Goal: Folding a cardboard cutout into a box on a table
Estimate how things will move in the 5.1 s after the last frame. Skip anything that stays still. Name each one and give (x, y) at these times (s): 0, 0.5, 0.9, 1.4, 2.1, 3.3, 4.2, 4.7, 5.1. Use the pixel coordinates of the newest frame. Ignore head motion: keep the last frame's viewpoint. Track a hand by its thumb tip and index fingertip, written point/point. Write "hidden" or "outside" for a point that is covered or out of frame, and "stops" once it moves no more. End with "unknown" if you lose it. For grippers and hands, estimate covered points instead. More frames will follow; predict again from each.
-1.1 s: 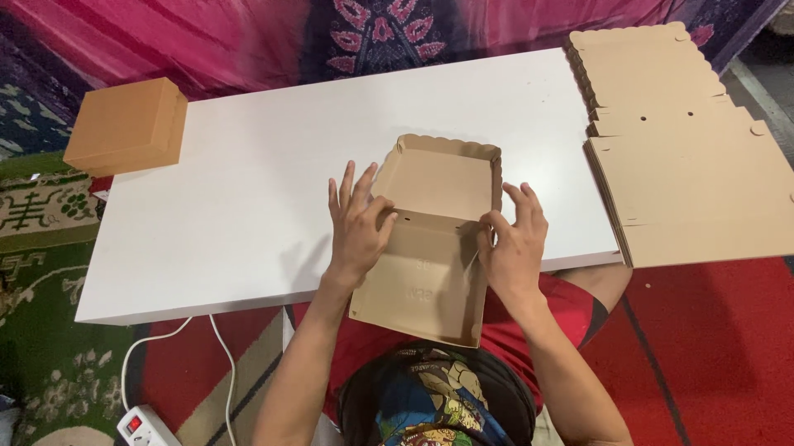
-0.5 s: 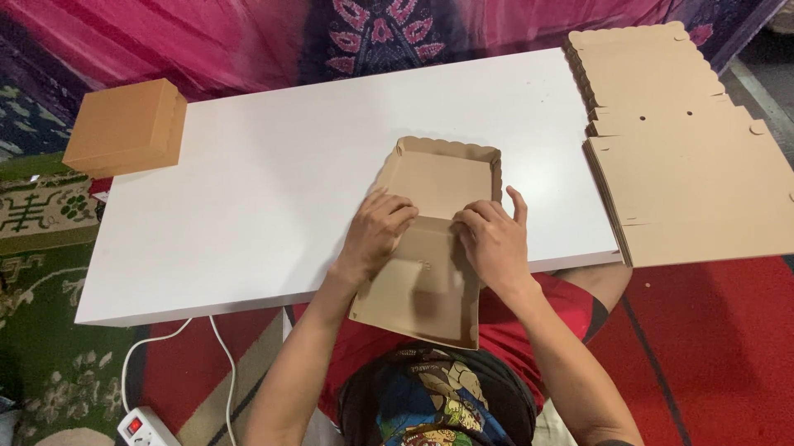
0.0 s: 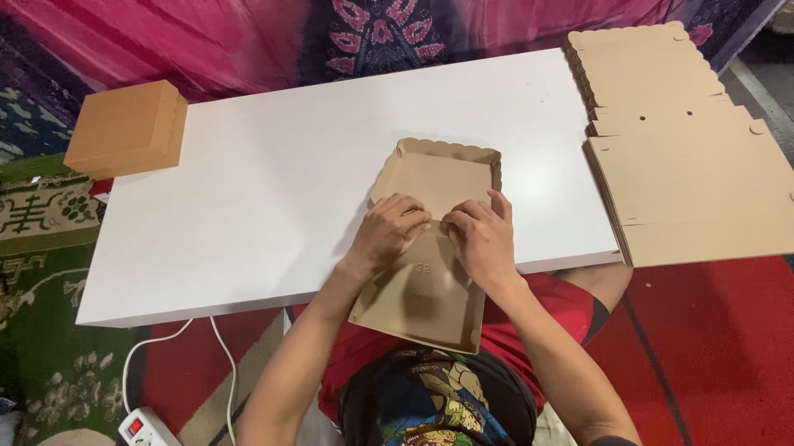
brown cardboard box cutout with scalloped lid: (431, 239) (431, 240) (430, 240) (429, 243) (426, 248) (427, 252) (428, 252) (428, 259) (427, 263)
left hand: (426, 225)/(423, 225) (431, 219)/(422, 226) (419, 220)/(413, 225) (388, 222)/(391, 220) (389, 221)/(387, 226) (423, 226)/(415, 234) (403, 226)/(404, 229) (394, 229)/(394, 231) (371, 236)/(356, 217)
right hand: (446, 225)/(446, 224) (442, 224)/(445, 224) (461, 225)/(458, 224) (474, 227)/(469, 228) (468, 228)/(467, 232) (431, 230)/(436, 231) (452, 232)/(450, 233) (476, 241)/(464, 239) (482, 257)/(506, 233)

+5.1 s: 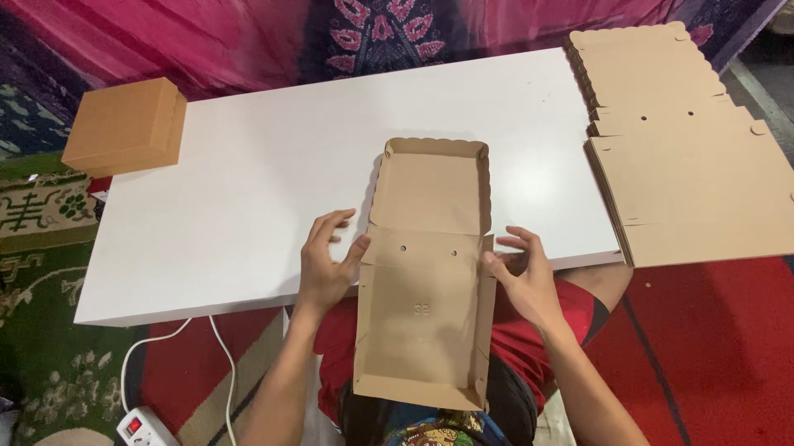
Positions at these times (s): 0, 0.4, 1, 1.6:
left hand: (371, 234)/(356, 215) (381, 312)/(355, 265) (372, 294)/(349, 247) (363, 284)/(370, 254)
right hand: (482, 255)/(506, 231) (490, 260)/(493, 238) (489, 249)/(492, 232) (487, 254)/(486, 238)

